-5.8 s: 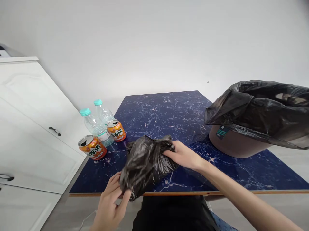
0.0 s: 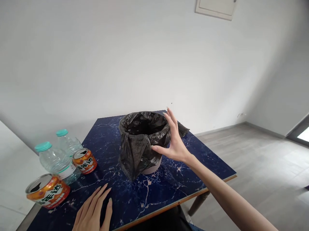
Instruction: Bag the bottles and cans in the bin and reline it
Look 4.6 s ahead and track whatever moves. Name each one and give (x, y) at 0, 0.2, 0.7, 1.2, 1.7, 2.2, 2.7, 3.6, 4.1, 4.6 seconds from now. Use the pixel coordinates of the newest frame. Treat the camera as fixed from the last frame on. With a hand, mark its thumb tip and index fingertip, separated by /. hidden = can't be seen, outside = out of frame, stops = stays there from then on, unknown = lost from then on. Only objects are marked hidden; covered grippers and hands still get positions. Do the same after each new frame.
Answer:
clear bottle with teal cap: (71, 145) (71, 145) (71, 145) (71, 145) (73, 148) (70, 111) (138, 114) (142, 134) hidden hidden
clear bottle with teal cap: (59, 163) (59, 163) (59, 163) (59, 163) (59, 163) (59, 163) (59, 163) (59, 163) (59, 167) (46, 107)
left hand: (112, 205)/(111, 189) (114, 199)/(112, 183) (142, 149)/(118, 131) (85, 166)/(64, 143) (74, 134)/(63, 131) (63, 100)/(52, 90) (135, 96)/(136, 85) (129, 112)/(128, 113) (56, 148)/(49, 148) (29, 104)/(0, 73)
right hand: (152, 146)/(163, 113) (155, 146)/(171, 115) (152, 150)/(164, 120) (171, 131)/(166, 128) (162, 142)/(162, 146) (161, 142)/(162, 149) (161, 142)/(161, 148) (160, 142)/(161, 149) stops

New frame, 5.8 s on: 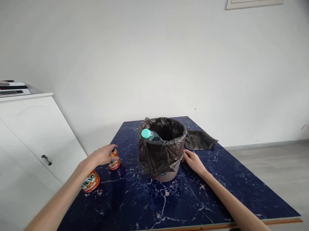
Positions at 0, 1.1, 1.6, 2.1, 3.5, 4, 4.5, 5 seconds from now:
black bin liner: (162, 146) (162, 146) (162, 146) (162, 146) (161, 145) (160, 128) (161, 122) (160, 130)
orange soda can: (90, 182) (90, 182) (87, 180) (102, 137) (169, 136) (169, 136) (169, 136) hidden
left hand: (119, 156)/(118, 147) (131, 124)/(125, 113) (89, 178)/(86, 167) (100, 142)/(84, 126) (136, 127)/(140, 129) (133, 107)/(126, 110) (115, 116)/(102, 120) (115, 143)/(118, 139)

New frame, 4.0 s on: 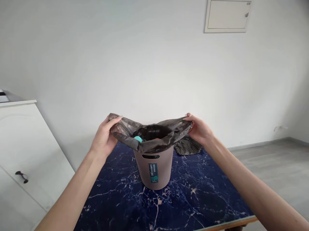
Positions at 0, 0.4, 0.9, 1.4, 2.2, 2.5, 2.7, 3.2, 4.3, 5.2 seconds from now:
left hand: (125, 117)/(118, 120) (108, 126)/(94, 131) (107, 153)/(110, 149) unknown
right hand: (184, 120)/(189, 118) (201, 122)/(209, 119) (194, 159)/(193, 154) (184, 140)/(183, 134) (197, 138)/(193, 132) (185, 155)/(178, 140) (180, 134)/(176, 126) (177, 109)/(173, 114) (176, 113)/(172, 122) (152, 111)/(155, 124)

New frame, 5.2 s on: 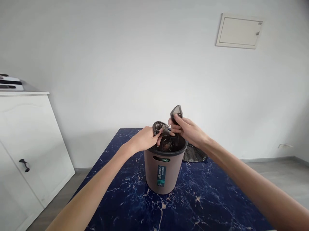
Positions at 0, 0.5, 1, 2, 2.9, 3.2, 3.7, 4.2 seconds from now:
black bin liner: (168, 137) (159, 130) (163, 135) (169, 139) (163, 139) stops
left hand: (168, 128)/(159, 147) (162, 119)/(161, 118) (168, 144)/(153, 119) (161, 133)/(161, 137) (158, 125)/(156, 131) (158, 124)/(154, 132) (152, 127)/(145, 134) (156, 116)/(151, 124)
right hand: (172, 113)/(171, 125) (155, 147)/(151, 129) (156, 118)/(154, 128) (177, 136)/(165, 134) (166, 134)/(159, 125) (164, 132)/(159, 131) (174, 138)/(177, 142) (171, 125)/(172, 128)

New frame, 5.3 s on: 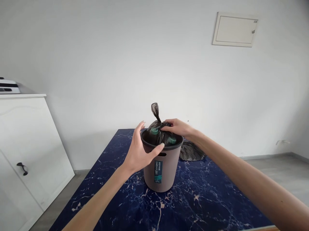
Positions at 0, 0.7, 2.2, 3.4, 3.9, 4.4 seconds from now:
mauve plastic waste bin: (160, 167) (161, 163) (158, 142) stops
black bin liner: (160, 133) (196, 106) (226, 174) stops
left hand: (162, 144)/(144, 122) (163, 153)/(155, 141) (184, 165)/(189, 162) unknown
right hand: (160, 128)/(160, 130) (216, 90)/(211, 90) unknown

